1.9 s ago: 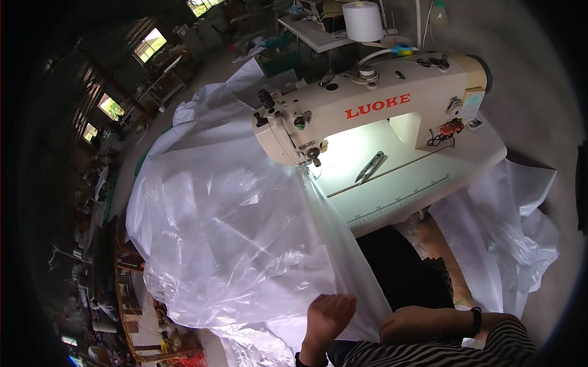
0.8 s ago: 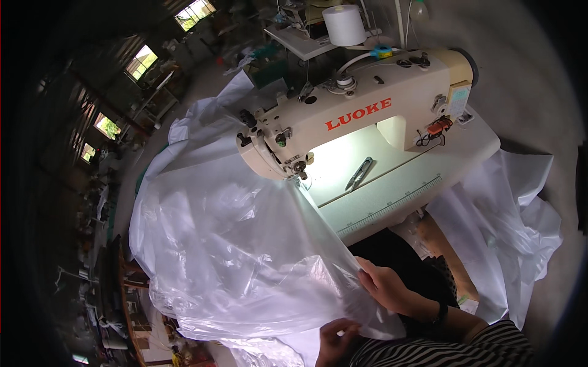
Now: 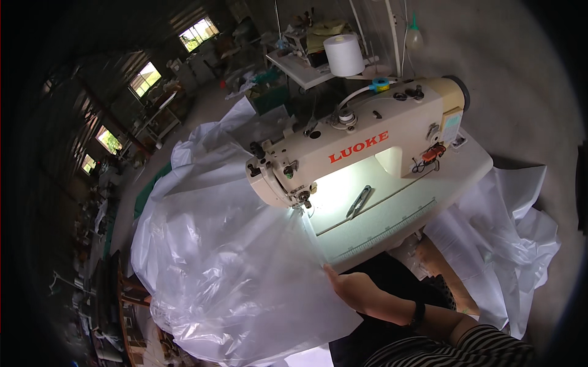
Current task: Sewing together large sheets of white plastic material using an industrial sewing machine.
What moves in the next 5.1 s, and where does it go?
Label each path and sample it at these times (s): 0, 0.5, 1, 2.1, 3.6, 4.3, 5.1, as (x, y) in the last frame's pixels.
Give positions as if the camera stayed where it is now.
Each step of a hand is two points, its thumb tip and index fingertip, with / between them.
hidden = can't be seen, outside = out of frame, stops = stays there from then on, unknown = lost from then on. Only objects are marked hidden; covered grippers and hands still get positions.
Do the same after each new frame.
large translucent white plastic sheet: (237, 261) (240, 258) (238, 264) (237, 264) (237, 268) (225, 241) (208, 239)
left hand: outside/(236, 366) (255, 348)/(262, 350) (278, 290)/(274, 282) (257, 282)/(256, 282) (233, 354)/(239, 333) (188, 293)/(183, 287) (198, 293)/(209, 287)
right hand: (340, 286)/(329, 264) (335, 275)/(332, 248) (356, 286)/(352, 262) (364, 288)/(356, 274) (360, 277)/(354, 253) (327, 257)/(320, 246) (329, 232)/(319, 229)

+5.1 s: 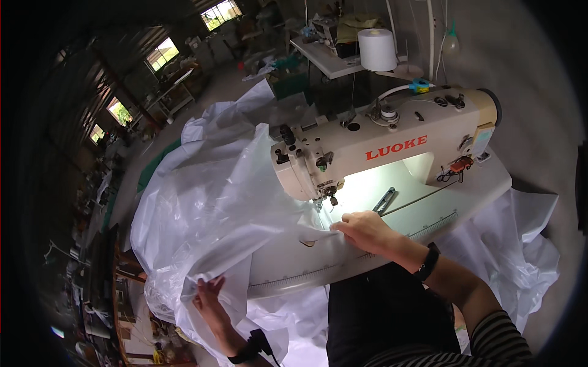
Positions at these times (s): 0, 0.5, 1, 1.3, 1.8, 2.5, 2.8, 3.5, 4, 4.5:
left hand: (199, 282)/(212, 276) (200, 261)/(200, 255) (294, 275)/(293, 256) (318, 233)/(314, 230) (319, 225)/(309, 229) (318, 223)/(317, 220) (318, 218)/(315, 220) (309, 229)/(315, 217) (306, 225)/(315, 212) (308, 223)/(314, 209)
right hand: (346, 231)/(336, 226) (345, 228)/(334, 226) (346, 229)/(336, 227) (341, 231)/(332, 227) (333, 231)/(323, 215) (331, 220)/(333, 221) (337, 224)/(330, 218) (334, 221)/(329, 217) (333, 218)/(328, 212) (333, 216)/(329, 212)

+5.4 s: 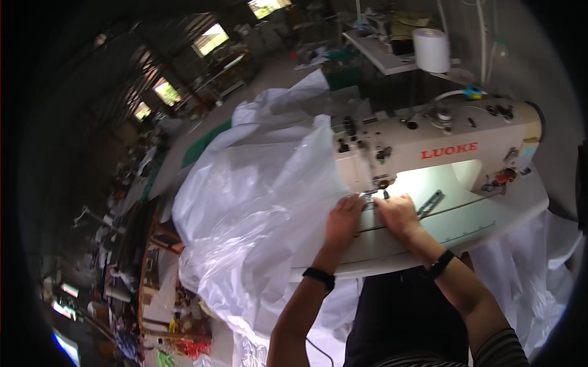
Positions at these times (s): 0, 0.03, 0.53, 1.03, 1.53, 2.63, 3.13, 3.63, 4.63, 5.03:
large translucent white plastic sheet: (255, 216) (261, 218) (262, 233) (266, 235) (294, 270) (298, 266) (299, 260) (297, 249) (285, 239) (290, 243)
left hand: (354, 216)/(361, 202) (355, 218)/(363, 202) (311, 325)/(315, 318) (254, 216)/(245, 198) (216, 290)/(215, 291) (395, 363)/(401, 357) (365, 330)/(367, 323) (308, 298)/(305, 280) (296, 252)/(278, 232) (294, 247)/(278, 228)
right hand: (380, 209)/(379, 208) (383, 207)/(381, 205) (329, 315)/(326, 295) (358, 330)/(357, 327) (398, 343)/(392, 334) (398, 311)/(402, 284) (385, 295)/(380, 275) (386, 248)/(388, 226) (342, 305)/(345, 297) (342, 294)/(344, 293)

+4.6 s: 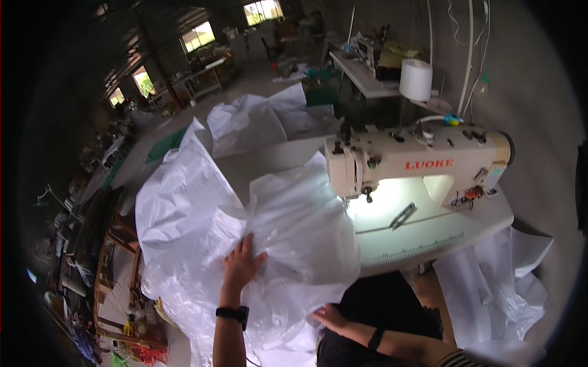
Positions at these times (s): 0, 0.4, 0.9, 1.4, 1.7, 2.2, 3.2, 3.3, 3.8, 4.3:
large translucent white plastic sheet: (253, 243) (258, 248) (256, 247) (271, 261) (274, 260) (273, 265) (268, 252) (264, 250) (261, 250) (270, 253)
left hand: (266, 256)/(247, 235) (265, 251)/(248, 230) (265, 249)/(249, 227) (255, 254)/(246, 233) (326, 326)/(318, 309) (315, 338)/(315, 335) (302, 294)/(289, 270) (298, 284)/(284, 258) (286, 234)/(273, 211) (253, 269)/(242, 247)
right hand: (309, 313)/(312, 306) (311, 302)/(312, 302) (309, 316)/(311, 311) (393, 363)/(387, 362) (374, 341)/(375, 333) (376, 342)/(382, 341) (363, 310)/(358, 284) (360, 297)/(356, 270) (353, 266)/(354, 243) (358, 358)/(354, 357)

